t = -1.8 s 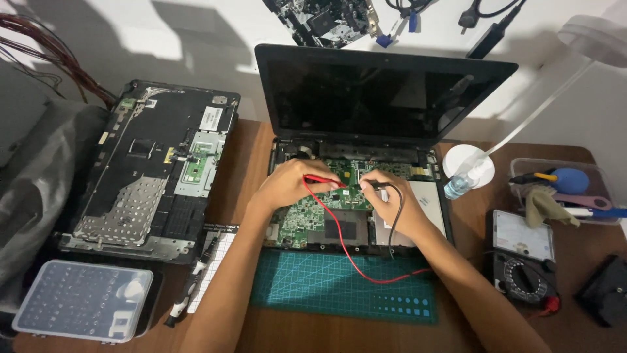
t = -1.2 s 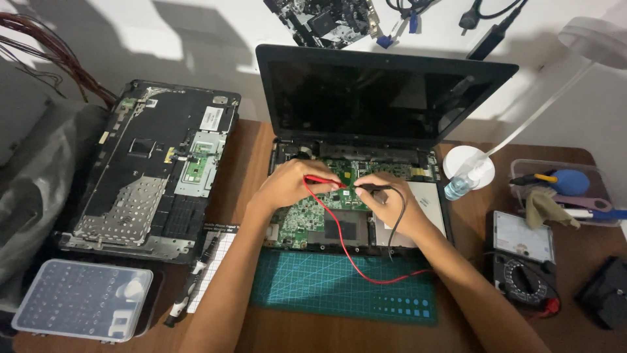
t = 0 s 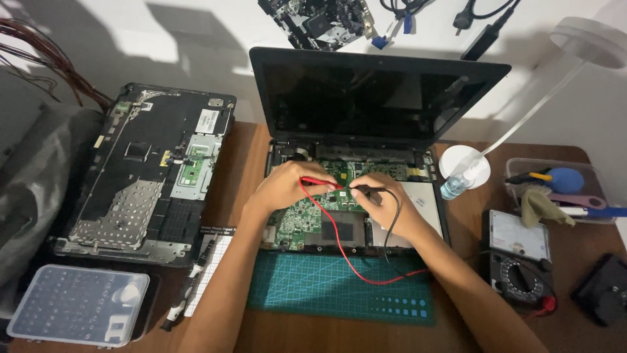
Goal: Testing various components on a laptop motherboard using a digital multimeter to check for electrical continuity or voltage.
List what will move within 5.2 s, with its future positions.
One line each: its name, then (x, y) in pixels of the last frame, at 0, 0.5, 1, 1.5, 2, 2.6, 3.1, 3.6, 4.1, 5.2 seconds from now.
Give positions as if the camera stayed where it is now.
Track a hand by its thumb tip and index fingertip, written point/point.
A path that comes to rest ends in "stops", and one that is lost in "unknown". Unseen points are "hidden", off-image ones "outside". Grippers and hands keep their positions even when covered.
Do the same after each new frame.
red multimeter probe: (321, 182) (323, 183) (322, 183) (323, 183) (323, 182) (314, 169) (321, 165) (320, 170) (320, 177) (321, 180)
black multimeter probe: (365, 189) (366, 188) (365, 189) (366, 188) (367, 189) (377, 179) (379, 179) (374, 185) (377, 191) (374, 191)
left hand: (335, 192)/(341, 182) (334, 190)/(340, 182) (335, 191)/(341, 182) (335, 191)/(341, 182) (335, 191)/(341, 181) (329, 177)/(333, 169) (336, 168)/(338, 161) (334, 174)/(337, 169) (343, 186)/(338, 181) (340, 188)/(340, 185)
right hand: (357, 189)/(349, 185) (356, 190)/(350, 185) (357, 188)/(350, 184) (357, 189)/(350, 184) (357, 189)/(350, 184) (366, 179)/(357, 173) (373, 177)/(365, 168) (367, 182)/(355, 176) (368, 187)/(357, 183) (365, 188)/(352, 186)

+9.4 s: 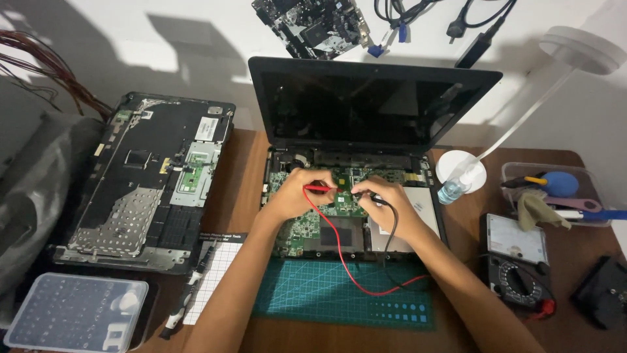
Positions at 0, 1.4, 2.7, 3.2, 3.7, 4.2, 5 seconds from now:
red multimeter probe: (320, 188) (321, 189) (321, 188) (320, 189) (327, 191) (329, 191) (336, 191)
black multimeter probe: (372, 197) (373, 197) (373, 198) (374, 199) (385, 198) (389, 193) (386, 192)
left hand: (346, 197)/(335, 197) (345, 198)/(335, 195) (345, 197)/(335, 194) (346, 197)/(337, 193) (337, 201)/(339, 197) (344, 199)/(341, 195) (349, 202)/(349, 192)
right hand: (363, 194)/(352, 193) (364, 194)/(354, 193) (363, 195)/(353, 193) (363, 195)/(354, 193) (373, 194)/(361, 198) (377, 190)/(366, 192) (376, 185)/(365, 183)

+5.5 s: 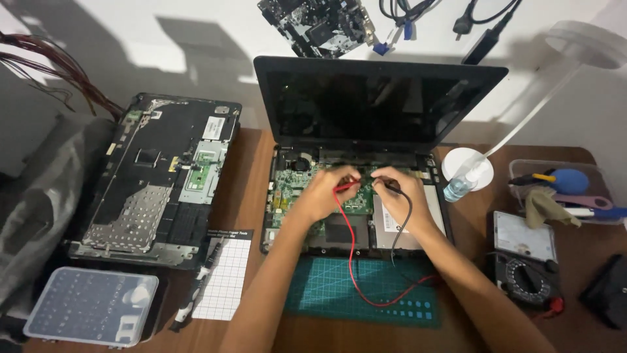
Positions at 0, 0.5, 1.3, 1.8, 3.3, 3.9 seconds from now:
left hand: (359, 194)/(359, 181) (354, 191)/(358, 177) (358, 191)/(354, 188) (355, 191)/(361, 185) (356, 196)/(355, 188) (356, 192)/(353, 193)

